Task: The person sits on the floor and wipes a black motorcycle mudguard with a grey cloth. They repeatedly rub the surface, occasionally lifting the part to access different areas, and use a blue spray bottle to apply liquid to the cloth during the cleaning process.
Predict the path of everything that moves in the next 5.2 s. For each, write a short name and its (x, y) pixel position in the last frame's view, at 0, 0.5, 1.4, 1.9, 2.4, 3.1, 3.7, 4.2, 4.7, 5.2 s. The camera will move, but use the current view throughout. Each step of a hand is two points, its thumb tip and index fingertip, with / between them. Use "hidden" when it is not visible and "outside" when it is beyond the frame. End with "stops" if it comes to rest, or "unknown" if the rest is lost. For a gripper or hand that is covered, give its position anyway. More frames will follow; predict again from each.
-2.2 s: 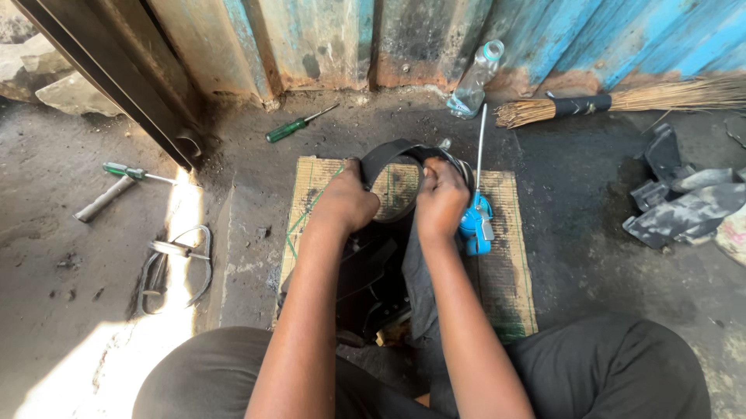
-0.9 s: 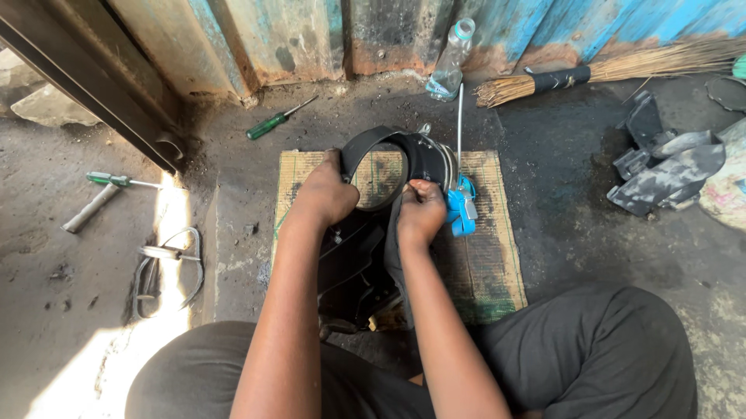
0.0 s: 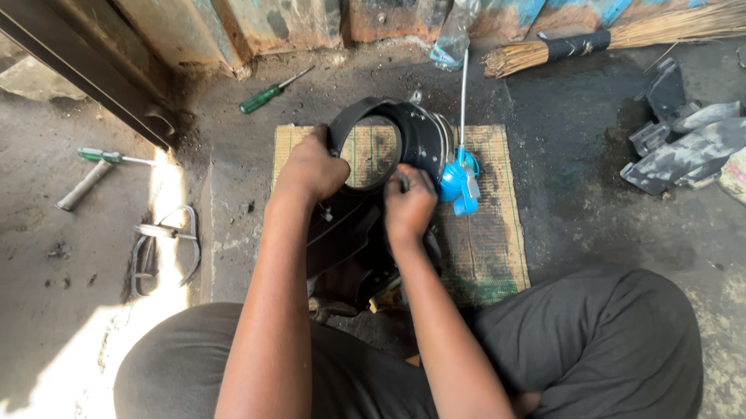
black motorcycle mudguard with round opening: (364, 207) (358, 207) (361, 226) (360, 227) (361, 234) (371, 234) (359, 234) (375, 235) (370, 228) (346, 140)
grey cloth: (399, 186) (389, 201) (442, 248) (443, 251) (395, 257) (424, 223) (428, 237) (438, 233) (396, 224) (472, 317)
left hand: (333, 165)/(322, 128) (333, 161)/(327, 130) (325, 207)/(340, 179) (325, 213)/(339, 181) (330, 212)/(342, 194) (335, 203)/(328, 174) (341, 200)/(335, 174) (348, 193)/(344, 173) (333, 188)/(334, 168) (266, 146)/(249, 104)
right hand: (395, 175)/(401, 166) (387, 189)/(389, 185) (402, 211)/(397, 207) (398, 226)/(390, 214) (395, 213)/(384, 206) (332, 162)/(334, 155) (360, 143)/(367, 144) (346, 161)/(346, 152) (397, 163)/(398, 162) (498, 277)/(493, 276)

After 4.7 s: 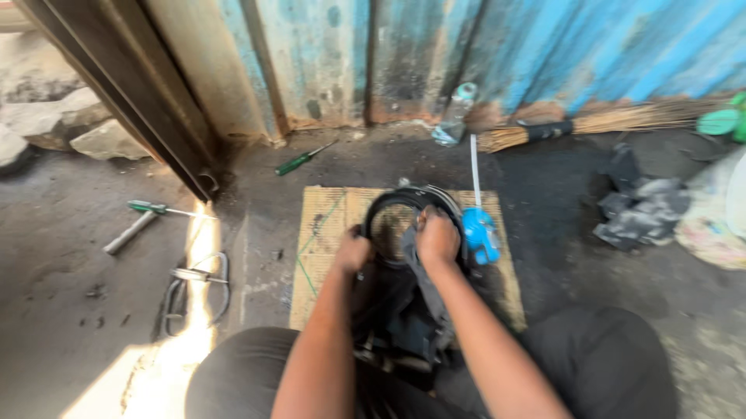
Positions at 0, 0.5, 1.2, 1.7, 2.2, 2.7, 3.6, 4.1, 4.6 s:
black motorcycle mudguard with round opening: (396, 277) (390, 201) (376, 197) (358, 241) (369, 240) (364, 250) (366, 250) (365, 251) (361, 236)
grey cloth: (422, 270) (493, 349) (494, 281) (396, 231) (400, 281) (407, 248) (411, 298) (422, 275) (418, 233)
left hand: (368, 241)/(366, 226) (333, 202)/(322, 173) (316, 200)/(313, 189) (325, 215)/(308, 198) (324, 221)/(318, 203) (328, 229)/(320, 212) (324, 246)/(322, 241) (325, 248)/(323, 239) (330, 246)/(319, 236)
right hand: (423, 221)/(424, 219) (512, 313)/(507, 313) (509, 255)/(507, 245) (379, 256)/(372, 226) (386, 311)/(373, 299) (385, 271)/(394, 263) (401, 328)/(406, 323) (391, 285)/(391, 266) (378, 245)/(375, 218)

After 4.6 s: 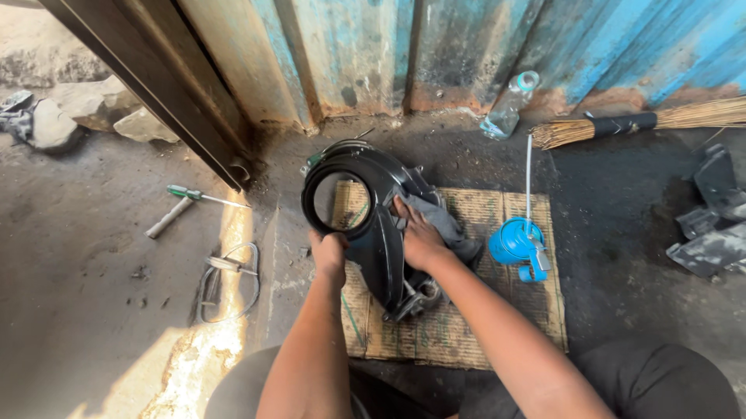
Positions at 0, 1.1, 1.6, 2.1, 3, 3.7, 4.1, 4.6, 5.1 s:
black motorcycle mudguard with round opening: (375, 227) (386, 232) (384, 232) (384, 232) (386, 231) (393, 231) stops
grey cloth: (441, 227) (498, 326) (584, 307) (498, 291) (483, 295) (481, 296) (476, 307) (498, 312) (543, 339)
left hand: (340, 237)/(329, 225) (340, 234)/(330, 227) (282, 222)/(275, 217) (296, 204)/(283, 201) (315, 204)/(304, 194) (325, 199)/(316, 180) (325, 196)/(316, 178) (328, 187)/(297, 169) (506, 327)/(498, 324)
right hand: (393, 239)/(392, 207) (565, 307)/(528, 292) (645, 300)/(631, 279) (482, 301)/(489, 298) (444, 321)/(450, 316) (455, 310)/(453, 298) (469, 306)/(454, 294) (548, 294)/(531, 274) (602, 293)/(565, 279)

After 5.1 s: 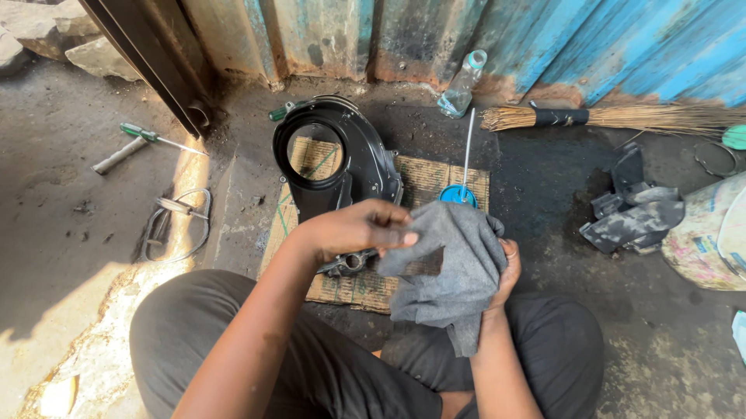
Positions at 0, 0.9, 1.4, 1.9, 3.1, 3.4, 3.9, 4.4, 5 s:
grey cloth: (449, 268) (461, 270) (470, 265) (454, 270) (431, 314) (440, 312) (415, 294) (437, 289) (426, 292)
left hand: (415, 242)/(413, 249) (433, 257)/(439, 266) (439, 269)/(442, 267) (414, 233)/(416, 239) (442, 276)/(463, 253) (446, 250)/(445, 242) (323, 171)/(322, 144) (305, 162)/(292, 152) (303, 148)/(301, 133)
right hand: (503, 241)/(476, 228) (516, 246)/(487, 229) (520, 243)/(496, 231) (520, 234)/(495, 230) (460, 268)/(448, 250) (474, 250)/(449, 244) (412, 250)/(416, 244) (391, 254)/(389, 247) (373, 263)/(368, 255)

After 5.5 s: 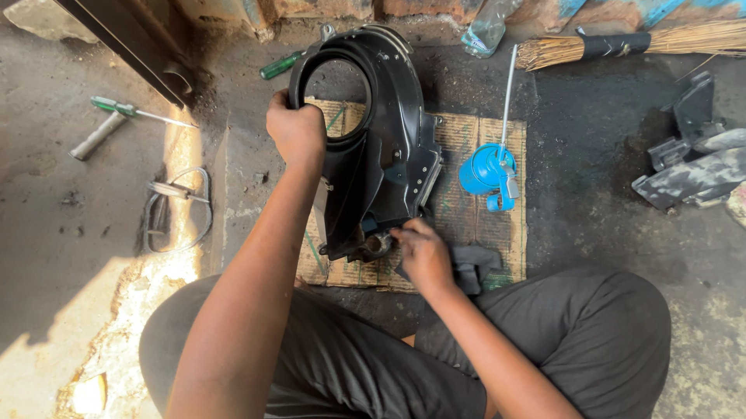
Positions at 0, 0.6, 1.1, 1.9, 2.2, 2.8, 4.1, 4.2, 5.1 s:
black motorcycle mudguard with round opening: (373, 148) (371, 144) (373, 146) (376, 147) (378, 147) (385, 151) (383, 153) (387, 146) (389, 150)
grey cloth: (464, 265) (463, 264) (473, 264) (474, 263) (474, 264) (473, 265) (449, 276) (461, 267) (477, 268)
left hand: (302, 109)/(296, 89) (301, 109)/(295, 89) (299, 109)/(291, 86) (303, 111)/(295, 94) (305, 109)/(299, 91) (313, 105)/(297, 98) (318, 112)/(298, 98) stops
right hand: (406, 244)/(394, 229) (406, 248)/(393, 235) (419, 236)/(408, 224) (420, 232)/(423, 223) (411, 229)/(414, 224) (413, 229)/(417, 225) (414, 234)/(416, 233) (425, 232)/(429, 231) (423, 229)/(432, 222)

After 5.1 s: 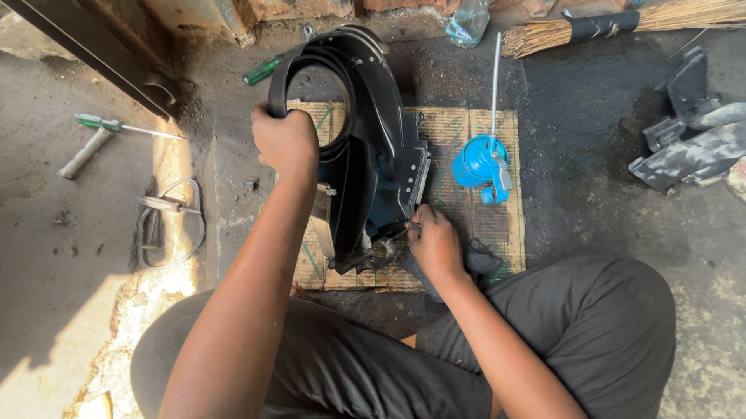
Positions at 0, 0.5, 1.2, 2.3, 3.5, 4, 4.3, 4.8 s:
grey cloth: (466, 262) (467, 261) (463, 255) (448, 264) (462, 264) (462, 267) (460, 268) (457, 271)
left hand: (293, 116)/(277, 105) (293, 113)/(277, 102) (300, 110)/(280, 97) (297, 117)/(277, 105) (299, 110)/(280, 96) (297, 110)/(280, 100) (297, 108)/(284, 97) (302, 105)/(294, 91)
right hand: (410, 227)/(419, 219) (409, 232)/(410, 227) (401, 224)/(407, 221) (429, 213)/(432, 211) (415, 224)/(413, 220) (416, 229)/(418, 225) (396, 244)/(396, 240) (393, 247)/(390, 242)

